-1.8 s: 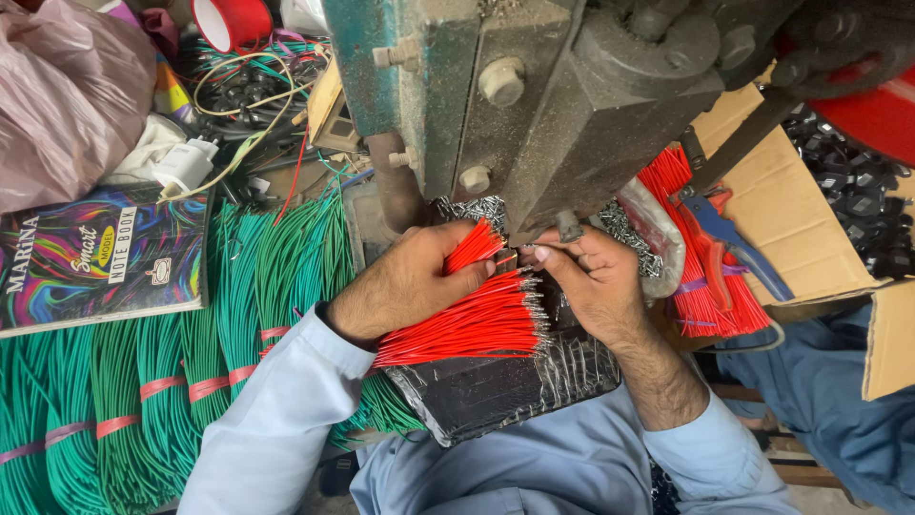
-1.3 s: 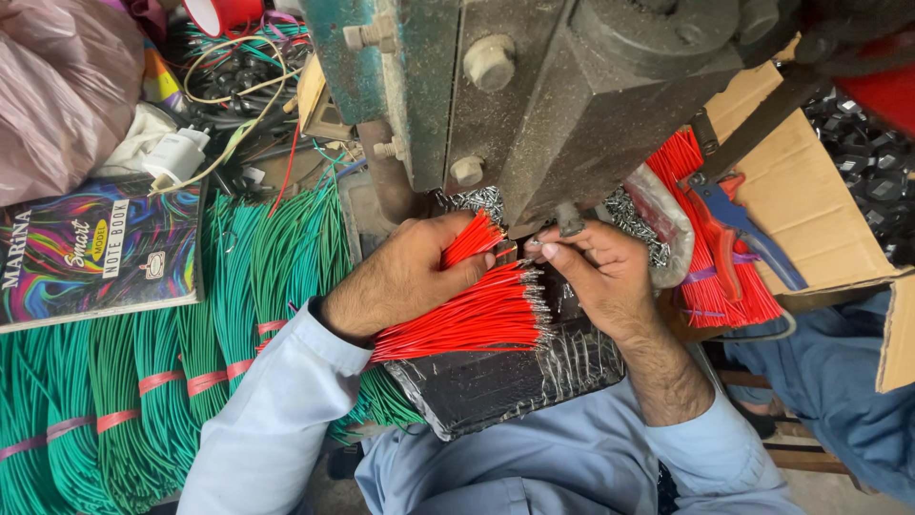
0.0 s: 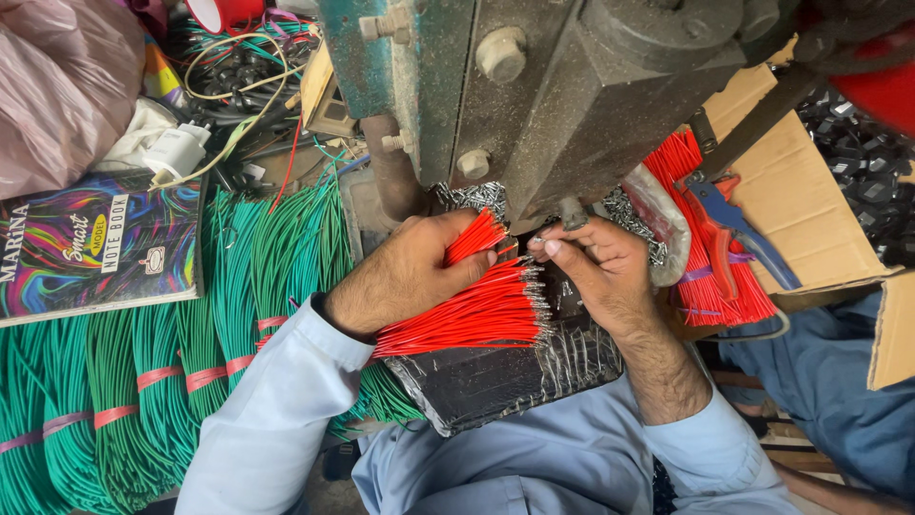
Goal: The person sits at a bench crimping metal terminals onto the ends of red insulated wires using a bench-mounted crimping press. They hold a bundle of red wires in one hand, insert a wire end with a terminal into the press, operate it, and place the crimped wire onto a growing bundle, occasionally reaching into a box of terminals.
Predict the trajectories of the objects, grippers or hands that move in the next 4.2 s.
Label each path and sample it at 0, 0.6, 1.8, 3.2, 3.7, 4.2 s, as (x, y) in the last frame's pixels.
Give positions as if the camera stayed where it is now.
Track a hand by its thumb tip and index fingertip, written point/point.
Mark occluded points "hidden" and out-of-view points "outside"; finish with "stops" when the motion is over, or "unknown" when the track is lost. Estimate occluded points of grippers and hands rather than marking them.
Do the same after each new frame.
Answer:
bundle of red wires: (472, 239) (480, 236) (463, 220) stops
left hand: (491, 258)/(488, 241) (495, 254)/(495, 235) (479, 242)/(488, 228) (490, 255)/(492, 238) (486, 250)/(486, 237) (487, 246)/(486, 240)
right hand: (555, 243)/(549, 237) (559, 240)/(552, 232) (530, 234)/(530, 235) (582, 279)/(579, 270) (540, 238)/(538, 230) (532, 233)/(529, 233)

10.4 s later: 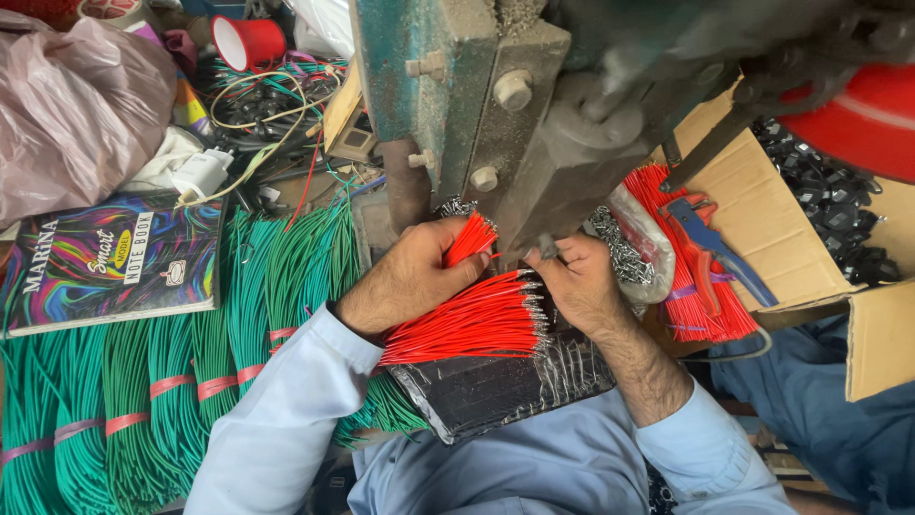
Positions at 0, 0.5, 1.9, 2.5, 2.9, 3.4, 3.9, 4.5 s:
left hand: (483, 261)/(486, 254) (491, 269)/(492, 263) (477, 265)/(482, 258) (484, 280)/(484, 268) (488, 279)/(492, 272) (482, 265)/(486, 261) stops
right hand: (530, 253)/(527, 254) (572, 301)/(566, 283) (522, 259)/(519, 257) (563, 285)/(552, 275) (567, 292)/(563, 285) (530, 255)/(529, 252) (526, 259)/(523, 253) (558, 328)/(560, 313)

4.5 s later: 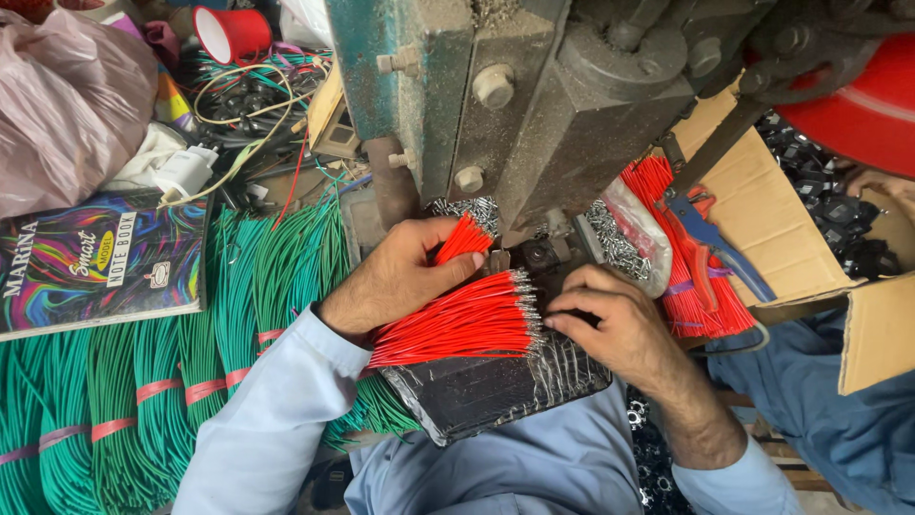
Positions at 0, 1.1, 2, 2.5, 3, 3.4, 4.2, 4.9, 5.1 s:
right hand: (554, 324)/(556, 309) (563, 290)/(555, 272) (519, 253)/(517, 249) stops

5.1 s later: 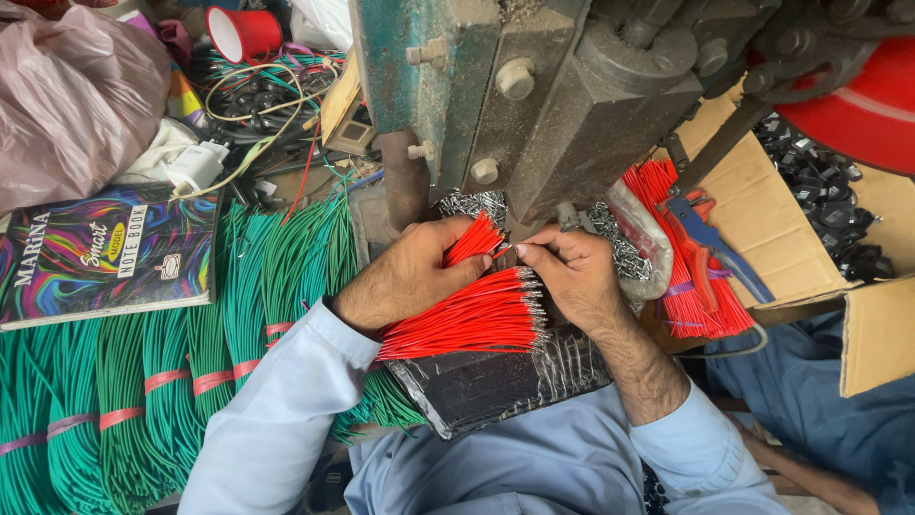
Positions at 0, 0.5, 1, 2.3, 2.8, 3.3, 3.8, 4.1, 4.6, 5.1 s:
bundle of red wires: (472, 242) (473, 242) (476, 243) (470, 230) (471, 233) (464, 233) (466, 246) (467, 259) (474, 300) (464, 257)
left hand: (487, 264)/(487, 248) (487, 265)/(488, 248) (489, 264)/(487, 249) (483, 253)/(491, 243) (486, 253)/(488, 247) (482, 255)/(485, 249) (480, 271)/(485, 258) (478, 284)/(486, 265) (481, 327)/(475, 297) (484, 279)/(486, 276)
right hand: (522, 249)/(519, 247) (523, 250)/(520, 245) (526, 250)/(523, 244) (529, 247)/(524, 244) (525, 247)/(520, 245) (520, 249)/(517, 243) (612, 254)/(605, 231) (611, 249)/(605, 239) (601, 270)/(592, 262) (581, 298)/(565, 288)

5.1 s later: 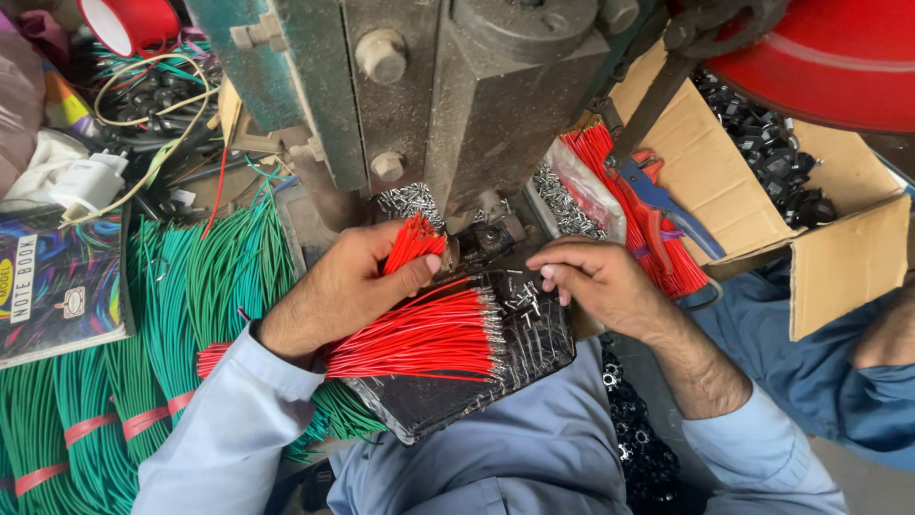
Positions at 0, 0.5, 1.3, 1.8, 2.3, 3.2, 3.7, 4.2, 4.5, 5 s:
bundle of red wires: (413, 248) (351, 244) (200, 211) hidden hidden (400, 228) (415, 228) stops
left hand: (437, 268)/(439, 264) (373, 263)/(373, 257) (261, 221)/(259, 217) unknown
right hand: (542, 273)/(525, 264) (489, 275)/(491, 268) (441, 272)/(440, 260) (407, 291)/(409, 286) (440, 298)/(442, 296) (522, 269)/(528, 262) (483, 238)/(479, 233) (476, 239)/(473, 237) stops

